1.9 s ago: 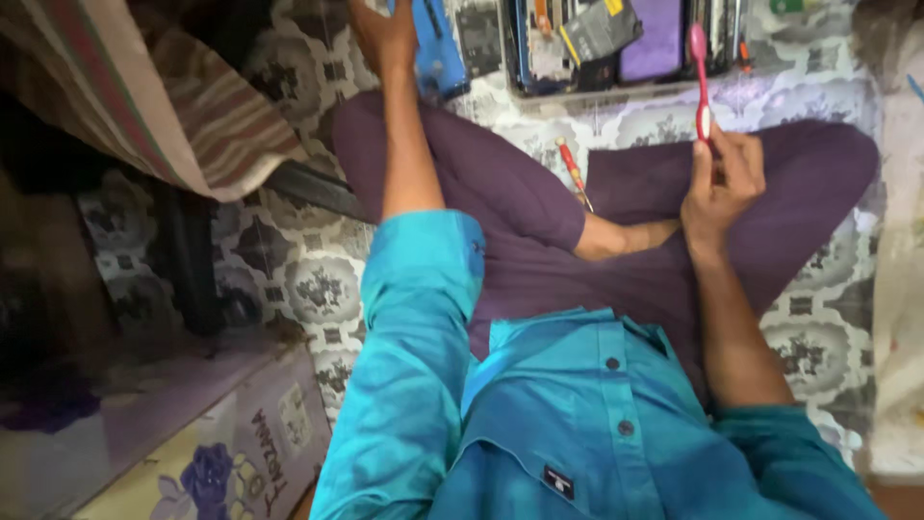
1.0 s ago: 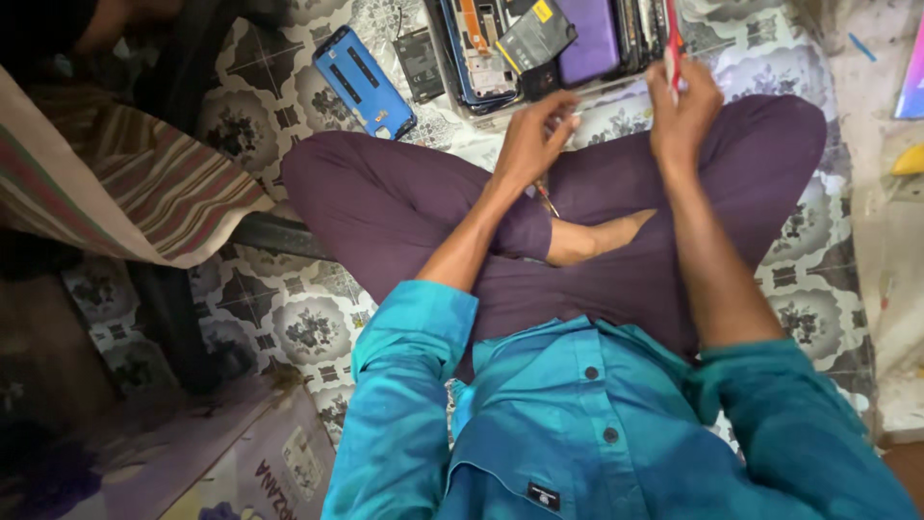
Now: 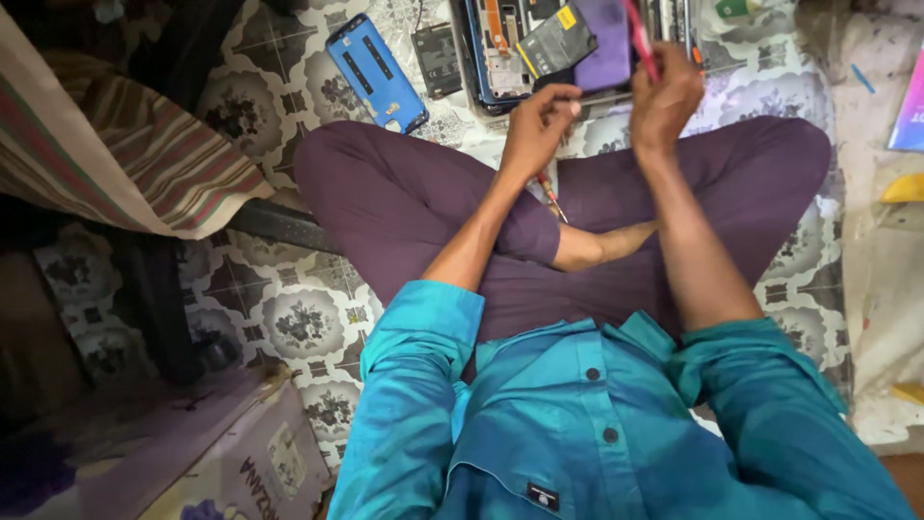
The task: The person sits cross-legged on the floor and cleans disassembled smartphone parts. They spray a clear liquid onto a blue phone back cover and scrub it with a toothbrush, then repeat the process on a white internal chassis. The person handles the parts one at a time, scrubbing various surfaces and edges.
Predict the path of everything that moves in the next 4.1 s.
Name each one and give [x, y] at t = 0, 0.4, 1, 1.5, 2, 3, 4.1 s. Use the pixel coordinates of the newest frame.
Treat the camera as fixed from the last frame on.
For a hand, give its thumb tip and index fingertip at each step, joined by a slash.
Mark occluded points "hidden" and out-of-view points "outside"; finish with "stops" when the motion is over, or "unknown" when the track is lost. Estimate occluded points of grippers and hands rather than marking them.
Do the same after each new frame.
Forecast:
pink and white toothbrush: [641, 39] [585, 212] [624, 65] stops
white phone chassis: hidden [602, 90] [453, 89] [471, 96] [545, 117] [605, 172] [601, 181]
white phone battery with green sticker: hidden [602, 99] [453, 87] [468, 92] [544, 123] [596, 189] [595, 195]
small red and yellow screwdriver: [550, 192] [550, 192] [550, 192] [539, 195] [635, 162] [702, 139] [673, 138]
left hand: [578, 109]/[579, 91] [567, 53]/[615, 55] [389, 63]/[457, 48] [404, 67]/[468, 52] [493, 69]/[579, 87] [592, 132]/[637, 170] [597, 136]/[633, 186]
right hand: [650, 66]/[654, 50] [618, 132]/[628, 143] [628, 85]/[639, 56] [551, 186]/[535, 181] [641, 159]/[625, 148] [676, 161]/[670, 150] [664, 144]/[650, 144]

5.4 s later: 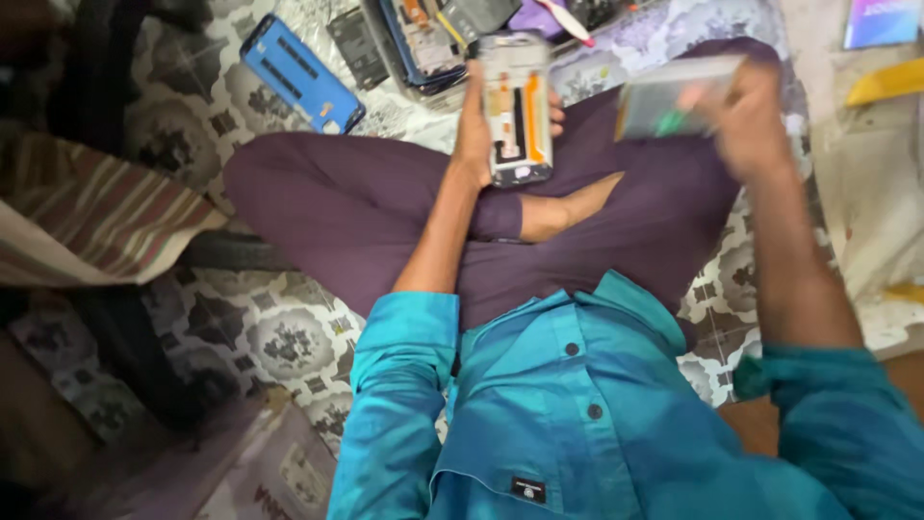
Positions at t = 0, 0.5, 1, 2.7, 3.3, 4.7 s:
white phone chassis: [514, 111] [504, 93] [506, 96] [541, 119] [532, 115] [557, 134]
white phone battery with green sticker: [676, 98] [716, 12] stops
clear spray bottle: hidden hidden hidden outside [687, 92] [664, 123]
left hand: [469, 66]/[548, 83] [447, 56]/[528, 54] [477, 59]/[535, 63] [533, 79]/[565, 86] [525, 72]/[571, 89] [556, 98]/[585, 98]

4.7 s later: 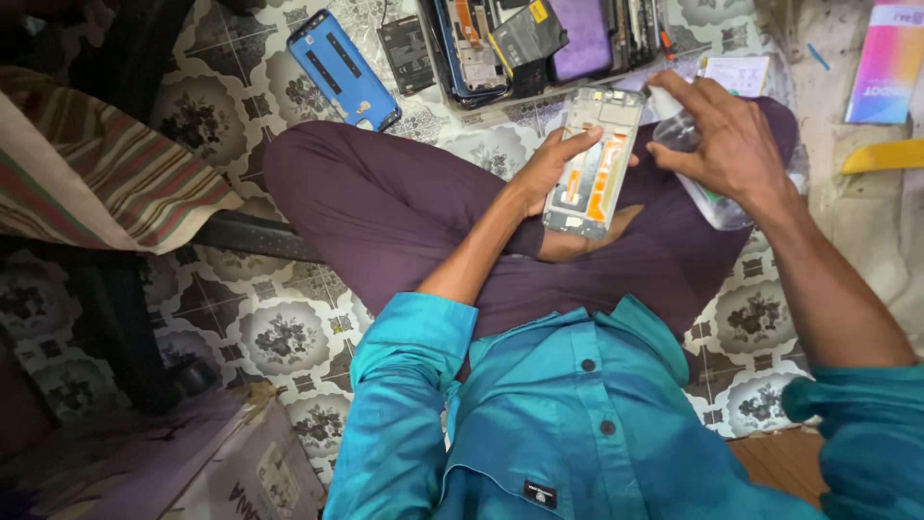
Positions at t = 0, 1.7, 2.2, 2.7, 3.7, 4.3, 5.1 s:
pink and white toothbrush: hidden hidden hidden hidden [628, 151] [603, 171] [608, 186]
white phone chassis: [593, 162] [592, 160] [590, 147] [585, 138] [550, 103] [544, 115] [509, 108]
clear spray bottle: [699, 163] [715, 135] hidden hidden hidden hidden hidden
left hand: [598, 129]/[623, 133] [595, 130]/[622, 133] [593, 114]/[620, 121] [586, 105]/[614, 110] [488, 75]/[574, 65] [483, 83]/[573, 69] [443, 88]/[526, 56]
right hand: [650, 154]/[656, 76] [671, 138]/[713, 44] unknown

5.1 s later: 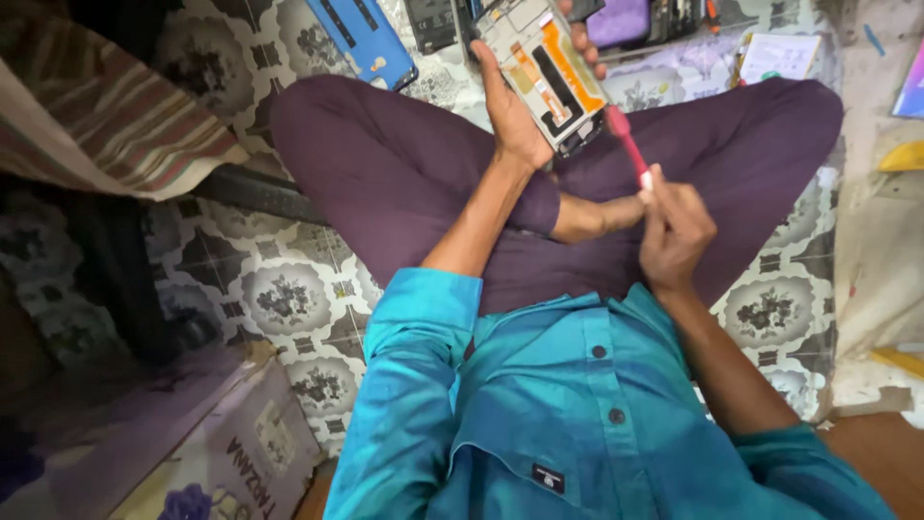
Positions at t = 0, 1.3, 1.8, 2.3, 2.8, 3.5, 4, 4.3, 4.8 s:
pink and white toothbrush: [640, 165] [598, 196] [605, 156] [597, 104] [628, 82] [625, 69] [597, 90] [630, 101] [638, 141]
white phone chassis: [541, 72] [550, 72] [586, 80] [592, 89] [595, 94] [588, 94] [600, 84] [583, 90] [558, 61]
left hand: [472, 45]/[566, 14] [481, 48]/[577, 19] [524, 49]/[620, 25] [531, 50]/[626, 23] [535, 54]/[626, 41] [533, 58]/[619, 43] [544, 53]/[633, 45] [531, 50]/[614, 31] [489, 35]/[588, 1]
right hand: [645, 198]/[644, 171] [628, 212]/[618, 183] [626, 185]/[624, 156] [618, 152]/[619, 126] [647, 117]/[644, 85] [632, 114]/[637, 83] [624, 121]/[626, 97] [644, 128]/[648, 98] [650, 175]/[653, 148]

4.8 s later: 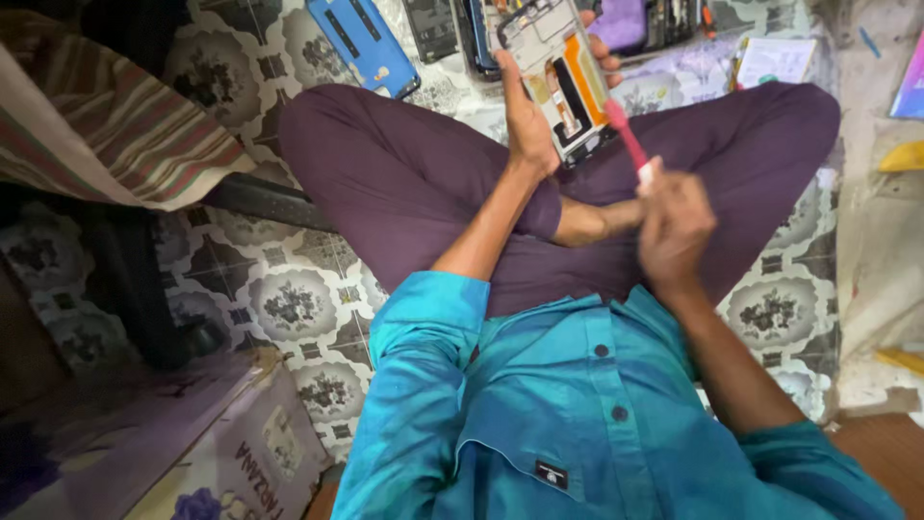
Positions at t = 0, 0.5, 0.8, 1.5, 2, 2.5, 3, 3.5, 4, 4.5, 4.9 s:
pink and white toothbrush: [637, 156] [579, 204] [615, 186] [629, 181] [601, 200] [588, 167] [588, 156] [596, 194] [602, 122] [645, 99] [650, 102]
white phone chassis: [559, 81] [555, 85] [555, 84] [545, 87] [544, 90] [558, 95] [570, 104] [573, 100] [589, 118] [597, 116] [601, 121]
left hand: [492, 57]/[586, 25] [479, 56]/[573, 16] [483, 53]/[576, 16] [476, 57]/[567, 21] [473, 60]/[560, 20] [490, 67]/[581, 36] [509, 71]/[593, 38] [519, 75]/[596, 43] [540, 84]/[618, 56] [542, 86]/[620, 66] [550, 82]/[632, 72]
right hand: [649, 189]/[651, 163] [628, 222]/[620, 213] [637, 209]/[638, 181] [642, 208]/[641, 181] [634, 213]/[627, 187] [611, 196]/[607, 168] [611, 187]/[607, 158] [609, 213]/[609, 182] [613, 161]/[614, 134] [651, 147]/[646, 128] [655, 141]/[664, 109]

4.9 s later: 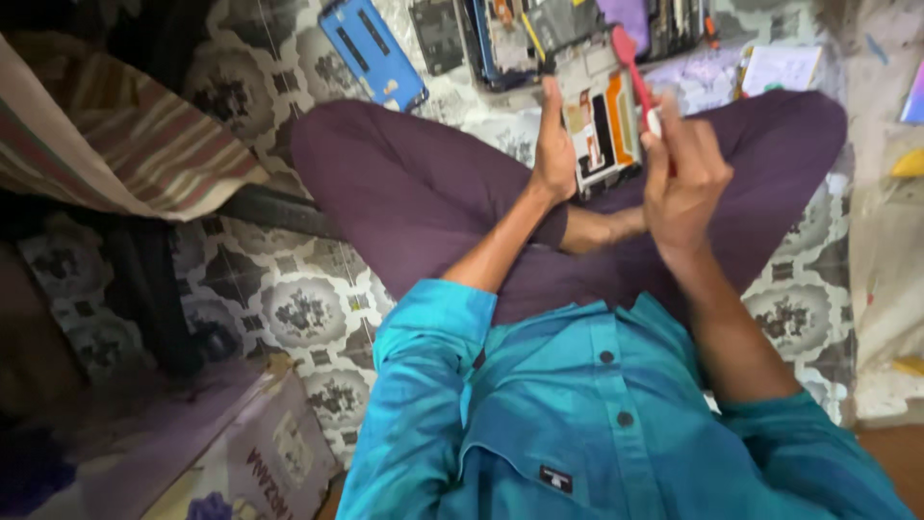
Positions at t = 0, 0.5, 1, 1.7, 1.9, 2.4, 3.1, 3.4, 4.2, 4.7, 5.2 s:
pink and white toothbrush: [644, 95] [631, 102] [636, 125] [617, 179] [625, 169] [583, 168] [576, 132] [601, 99] [599, 101] [578, 122] [581, 110]
white phone chassis: [596, 116] [589, 114] [584, 99] [555, 83] [559, 83] [571, 92] [585, 101] [585, 111] [580, 111] [590, 108] [585, 100]
left hand: [543, 78]/[626, 66] [532, 69]/[625, 61] [524, 66]/[609, 41] [487, 59]/[574, 34] [493, 60]/[578, 28] [507, 62]/[588, 26] [525, 68]/[604, 39] [529, 78]/[609, 50] [533, 83]/[609, 63] [527, 83]/[603, 47] [509, 72]/[609, 56]
right hand: [651, 135]/[658, 102] [647, 143]/[649, 109] [650, 161]/[651, 127] [642, 204]/[638, 179] [637, 201]/[636, 173] [617, 190]/[605, 157] [607, 168]/[601, 141] [617, 147]/[607, 118] [630, 143]/[627, 105] [602, 150]/[601, 117] [603, 152]/[600, 116]

